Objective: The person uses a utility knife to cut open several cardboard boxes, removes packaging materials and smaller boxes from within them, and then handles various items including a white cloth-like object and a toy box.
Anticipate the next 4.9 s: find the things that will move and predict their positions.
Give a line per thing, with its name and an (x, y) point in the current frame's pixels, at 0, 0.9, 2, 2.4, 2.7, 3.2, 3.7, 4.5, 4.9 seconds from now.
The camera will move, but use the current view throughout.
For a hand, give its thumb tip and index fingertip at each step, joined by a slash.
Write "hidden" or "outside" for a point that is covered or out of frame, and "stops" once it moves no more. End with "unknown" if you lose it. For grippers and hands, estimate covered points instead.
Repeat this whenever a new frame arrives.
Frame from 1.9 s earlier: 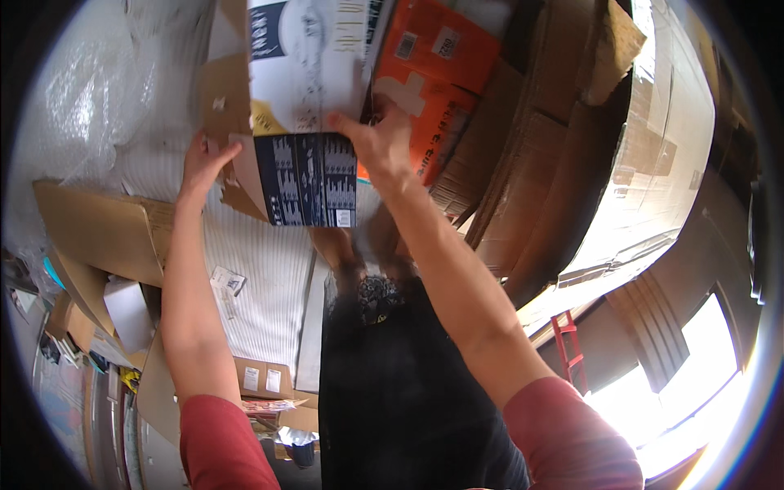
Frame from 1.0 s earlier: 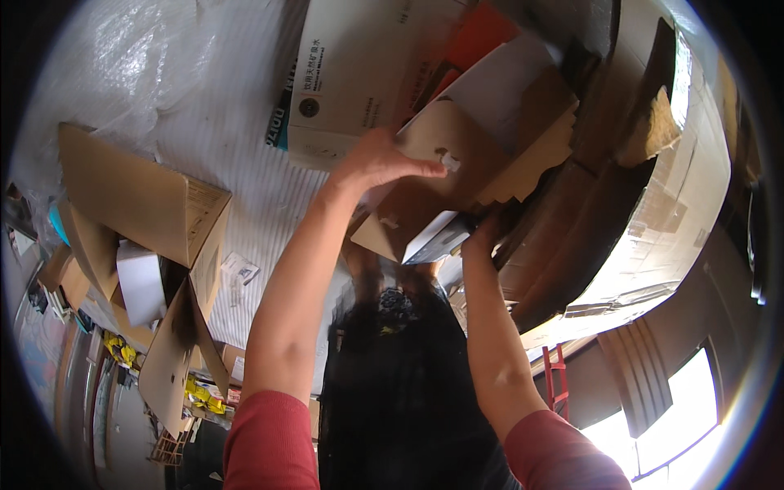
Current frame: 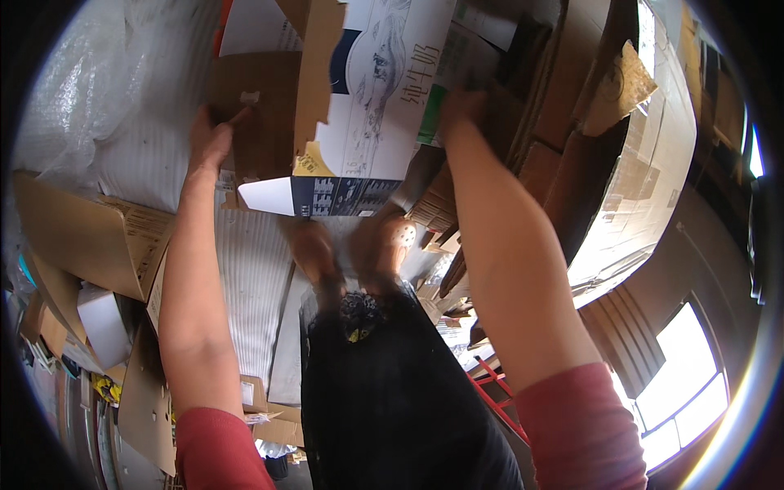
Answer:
white and navy milk carton: (325, 104) (254, 127) (307, 89) (320, 98) (334, 95) (250, 100) (245, 108) (226, 94) (223, 73)
stack of flattened orange, white and teal cartons: (472, 55) (403, 87) (429, 70) (205, 28) (207, 57) (126, 102) (113, 122) outside outside
utility knife with cream handle: hidden hidden hidden hidden hidden hidden hidden (362, 217) (392, 354)
left hand: (247, 109)/(227, 101) (174, 146)/(167, 132) (221, 88)/(205, 76) (231, 93)/(185, 81) (233, 94)/(196, 89) (158, 127)/(143, 136) (133, 137)/(136, 143) (266, 116)/(246, 63) (264, 99)/(255, 55)
right hand: (458, 86)/(468, 94) (397, 152)/(407, 144) (428, 125)/(427, 132) (410, 107)/(406, 102) (400, 128)/(395, 128) (338, 63)/(348, 52) (331, 59)/(322, 59) (353, 182)/(344, 175) (377, 318)/(360, 309)

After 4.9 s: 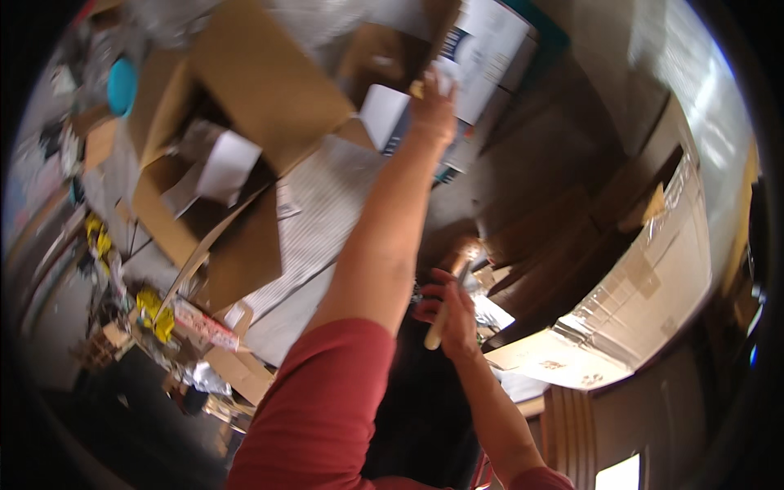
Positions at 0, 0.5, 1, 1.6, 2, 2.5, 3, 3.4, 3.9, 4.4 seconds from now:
white and navy milk carton: (429, 73) (450, 88) stops
utility knife with cream handle: (443, 312) (500, 343) (596, 346) (617, 265) (527, 337) (346, 394) (171, 323) (155, 302) (141, 297) (159, 319)
left hand: (443, 109)/(453, 78) (372, 294)/(357, 291) (335, 380)/(339, 380) (366, 420)/(369, 416) (384, 413)/(391, 411) (381, 418)/(388, 412) (380, 409)/(386, 403) (370, 416)/(374, 412) (330, 417)/(342, 410) (329, 418)/(340, 414)
right hand: (452, 278)/(436, 272) (510, 339)/(502, 342) (590, 353)/(592, 345) (607, 280)/(615, 277) (514, 342)/(529, 329) (276, 365)/(295, 354) (152, 323)/(149, 313) (145, 301)/(148, 297) (135, 296)/(138, 295) (150, 317)/(154, 316)

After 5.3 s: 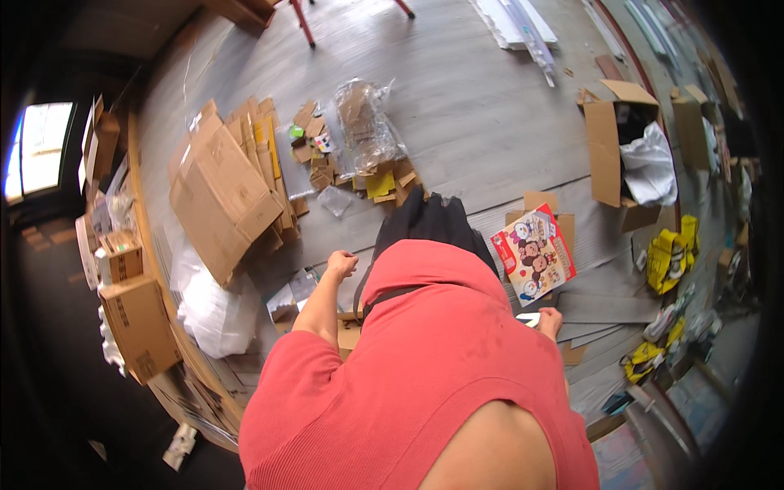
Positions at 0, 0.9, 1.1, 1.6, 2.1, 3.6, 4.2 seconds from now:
utility knife with cream handle: (530, 318) hidden hidden (506, 315) (489, 331) (501, 322) (543, 176)
left hand: (357, 258)/(356, 258) (356, 249)/(357, 250) (354, 254)/(356, 256) (359, 228)/(359, 228) (375, 150)/(375, 160) (612, 165)/(616, 145) (563, 169)/(558, 179)
right hand: (542, 313)/(543, 309) (539, 262)/(539, 259) (539, 269)/(540, 266) (517, 318)/(517, 314) (489, 337)/(493, 336) (509, 329)/(508, 326) (547, 199)/(547, 195)

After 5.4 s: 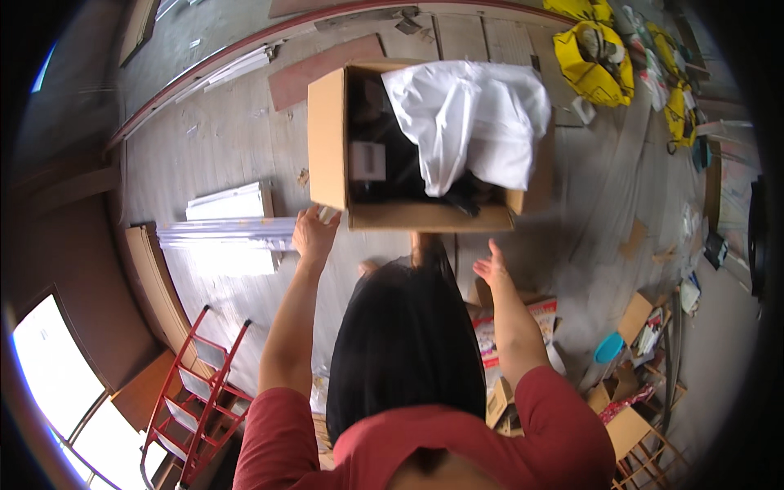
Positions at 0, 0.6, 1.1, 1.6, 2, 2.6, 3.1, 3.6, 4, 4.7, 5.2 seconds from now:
utility knife with cream handle: (326, 214) (346, 163) (357, 206) (174, 293) (156, 363) (137, 317) (132, 307) (143, 275) (150, 256) (151, 244) (272, 384)
large open box containing white cloth: (429, 145) (428, 142) (459, 165) (198, 157) (111, 234) (105, 207) (104, 204) (116, 196) (124, 210) (109, 221) (109, 221)
left hand: (339, 215)/(319, 208) (352, 172)/(349, 149) (358, 219)/(357, 186) (180, 298)/(175, 272) (159, 353)/(156, 344) (140, 302)/(139, 303) (132, 290)/(133, 292) (141, 255)/(144, 257) (142, 230)/(148, 235) (142, 241)/(147, 228) (261, 380)/(264, 373)
right hand: (491, 238)/(488, 256) (502, 220)/(495, 220) (576, 281)/(567, 278) (412, 143)/(415, 135) (140, 127)/(149, 107) (119, 127)/(125, 124) (108, 137)/(115, 134) (110, 135)/(116, 130) (105, 143)/(105, 135) (120, 165)/(117, 155) (119, 178)/(123, 170)

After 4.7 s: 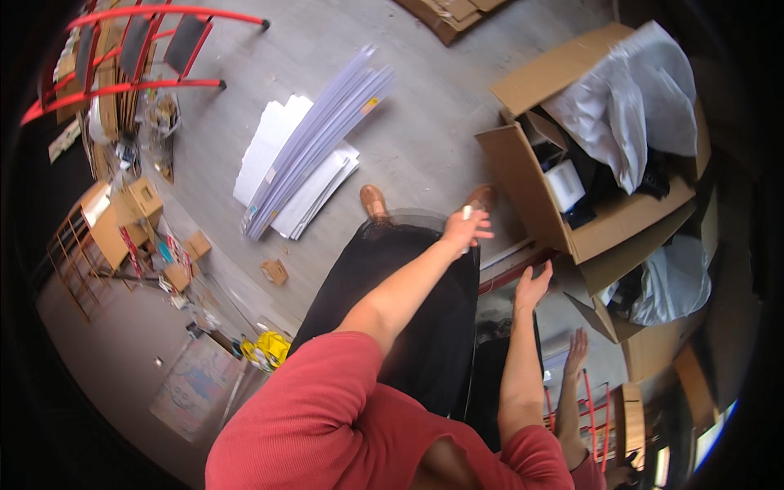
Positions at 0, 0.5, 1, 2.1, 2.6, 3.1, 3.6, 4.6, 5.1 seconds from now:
utility knife with cream handle: (467, 213) (296, 232) (367, 342) (274, 339) (240, 287) (252, 298) (224, 316) (197, 339) (207, 353)
small brown box with shipping label: (274, 272) (274, 272) (274, 272) (274, 272) (274, 272) (281, 270) (240, 307) (195, 346) (179, 336)
left hand: (480, 211)/(484, 215) (300, 230)/(306, 233) (369, 340)/(374, 341) (267, 343)/(272, 325) (273, 298)/(263, 301) (288, 268)/(269, 267) (241, 315)/(241, 303) (199, 355)/(200, 341) (180, 345)/(180, 325)
right hand: (531, 266)/(549, 260) (491, 299)/(502, 288) (437, 173)/(440, 156) (277, 346)/(280, 343) (236, 290)/(241, 287) (247, 296)/(247, 294) (215, 309)/(220, 308) (190, 338)/(190, 330) (193, 343)/(196, 345)

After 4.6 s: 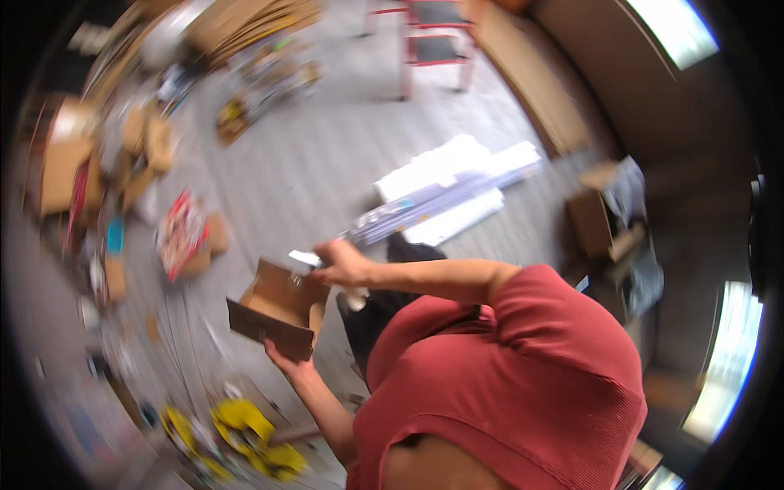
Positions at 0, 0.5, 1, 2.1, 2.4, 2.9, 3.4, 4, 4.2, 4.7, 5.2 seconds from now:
utility knife with cream handle: (337, 282) (403, 295) (501, 286) (375, 330) (346, 358) (292, 351) (235, 339) hidden hidden hidden hidden
small brown box with shipping label: (279, 310) (335, 243) (507, 258) hidden hidden hidden hidden hidden hidden hidden hidden
left hand: (263, 338)/(273, 313) (314, 265)/(320, 236) (360, 269)/(356, 262) (373, 338)/(370, 331) (342, 353)/(344, 349) (292, 350)/(293, 345) (231, 338)/(235, 332) (197, 312)/(202, 314) (204, 297)/(210, 297) (215, 253)/(222, 258) (206, 260)/(208, 276)
right hand: (316, 274)/(317, 263) (386, 264)/(383, 272) (512, 271)/(511, 277) (379, 314)/(377, 318) (353, 356)/(361, 359) (303, 363)/(311, 358) (239, 346)/(244, 332) (208, 268)/(214, 268) (218, 229)/(225, 226) (196, 191)/(190, 181) (212, 192)/(214, 186)

